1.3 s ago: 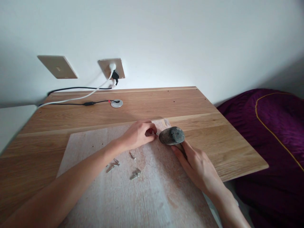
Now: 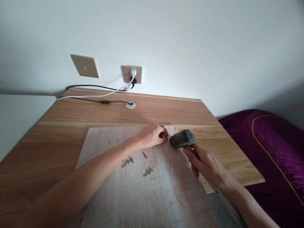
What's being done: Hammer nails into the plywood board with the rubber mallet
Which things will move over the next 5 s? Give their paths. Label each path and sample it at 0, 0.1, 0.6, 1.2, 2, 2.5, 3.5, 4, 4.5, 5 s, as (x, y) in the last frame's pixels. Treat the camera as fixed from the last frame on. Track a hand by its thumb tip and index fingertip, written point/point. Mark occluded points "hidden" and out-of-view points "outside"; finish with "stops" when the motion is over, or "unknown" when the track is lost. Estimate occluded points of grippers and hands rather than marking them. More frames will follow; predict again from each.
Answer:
rubber mallet: (183, 139) (186, 137) (188, 135) (183, 141) (184, 136) (181, 135) (180, 132) (179, 131) (181, 130) (182, 130)
left hand: (164, 139)/(166, 140) (164, 139)/(167, 140) (164, 139)/(166, 140) (164, 139)/(166, 140) (166, 140)/(166, 140) (166, 139)/(167, 141) (167, 143)/(167, 135) (168, 145)/(169, 133) (166, 138)/(166, 141) (167, 141)/(167, 140)
right hand: (184, 149)/(185, 155) (186, 148)/(187, 155) (187, 147)/(186, 153) (183, 151)/(184, 158) (185, 144)/(184, 152) (181, 143)/(182, 150) (181, 140)/(182, 148) (179, 140)/(180, 148) (181, 139)/(181, 147) (182, 140)/(182, 147)

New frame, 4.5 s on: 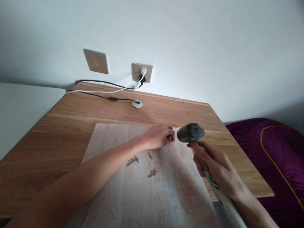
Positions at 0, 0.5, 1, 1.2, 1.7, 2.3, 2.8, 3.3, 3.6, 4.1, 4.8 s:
rubber mallet: (190, 134) (193, 133) (190, 134) (188, 136) (192, 143) stops
small metal nail: (150, 155) (150, 155) (150, 155) (150, 155) (150, 155) (158, 144) (164, 135) (163, 136) stops
left hand: (172, 140)/(172, 142) (173, 143)/(173, 142) (175, 147)/(177, 134) (175, 147)/(177, 134) (163, 144)/(167, 147) (150, 154)/(152, 158) (167, 138)/(163, 136) (165, 138)/(165, 138) (164, 138)/(164, 138) (163, 139)/(162, 139) (159, 139)/(163, 139)
right hand: (192, 143)/(189, 151) (193, 144)/(190, 151) (191, 144)/(186, 150) (190, 145)/(186, 151) (193, 152)/(191, 162) (195, 152)/(187, 157) (195, 152)/(187, 156) (193, 151)/(189, 158) (193, 151)/(188, 159) (193, 151)/(188, 158) (193, 151)/(190, 159)

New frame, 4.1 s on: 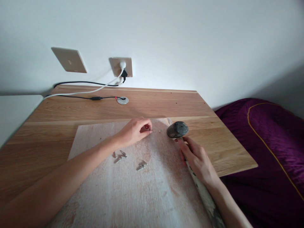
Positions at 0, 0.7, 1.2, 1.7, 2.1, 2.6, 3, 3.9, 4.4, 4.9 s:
rubber mallet: (178, 130) (178, 130) (177, 131) (178, 131) (178, 130) (177, 131) (176, 130) (159, 127) (163, 127) (159, 129)
left hand: (150, 131)/(149, 132) (146, 132)/(150, 132) (151, 132)/(150, 133) (151, 132)/(150, 133) (151, 131)/(151, 132) (151, 131)/(155, 125) (150, 133)/(156, 125) stops
right hand: (178, 139)/(175, 146) (178, 139)/(177, 147) (178, 139)/(176, 147) (177, 139)/(177, 147) (177, 139)/(176, 146) (177, 139)/(176, 147) (177, 137)/(177, 146) (160, 136)/(161, 145) (161, 136)/(162, 147) (159, 138)/(160, 148)

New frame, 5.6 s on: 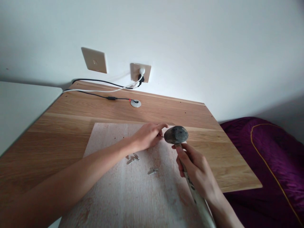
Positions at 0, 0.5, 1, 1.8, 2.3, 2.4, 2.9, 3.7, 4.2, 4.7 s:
rubber mallet: (176, 136) (173, 136) (181, 135) (180, 149) stops
small metal nail: (151, 172) (151, 172) (151, 172) (151, 172) hidden hidden hidden (157, 135) (153, 130) (152, 129)
left hand: (160, 136)/(169, 130) (159, 136)/(169, 131) (160, 136)/(170, 132) (159, 137)/(167, 130) (152, 174)/(157, 175) (151, 172)/(156, 173) (152, 169)/(154, 172) (152, 138)/(155, 141) (150, 132)/(153, 134) (150, 130)/(149, 132)
right hand: (175, 145)/(172, 154) (175, 147)/(173, 157) (178, 144)/(174, 153) (180, 158)/(178, 173) (181, 158)/(180, 174) stops

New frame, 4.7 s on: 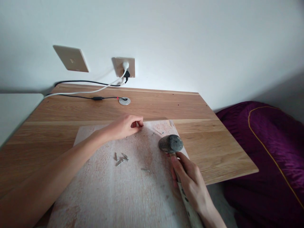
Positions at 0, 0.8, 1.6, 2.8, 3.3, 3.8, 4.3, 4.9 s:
small metal nail: (141, 126) (141, 124) (141, 123) (141, 131) (141, 131) (142, 132) hidden hidden
left hand: (139, 128)/(139, 130) (140, 126)/(138, 128) (140, 125)/(139, 127) (140, 133)/(140, 136) (140, 133)/(139, 137) (140, 132)/(140, 138) (142, 133)/(141, 139) (142, 134)/(140, 140)

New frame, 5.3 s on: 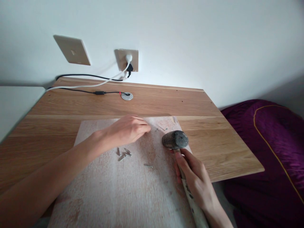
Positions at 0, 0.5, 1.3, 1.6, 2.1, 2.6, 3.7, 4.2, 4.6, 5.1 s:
rubber mallet: (175, 141) (176, 141) (175, 140) (175, 141) (175, 140) (174, 140) (171, 136) (159, 127) stops
right hand: (174, 151)/(174, 166) (175, 152)/(174, 166) (175, 152)/(174, 166) (175, 151)/(174, 166) (174, 151)/(174, 165) (174, 151)/(175, 165) (173, 147)/(171, 155) (160, 137)/(161, 149) stops

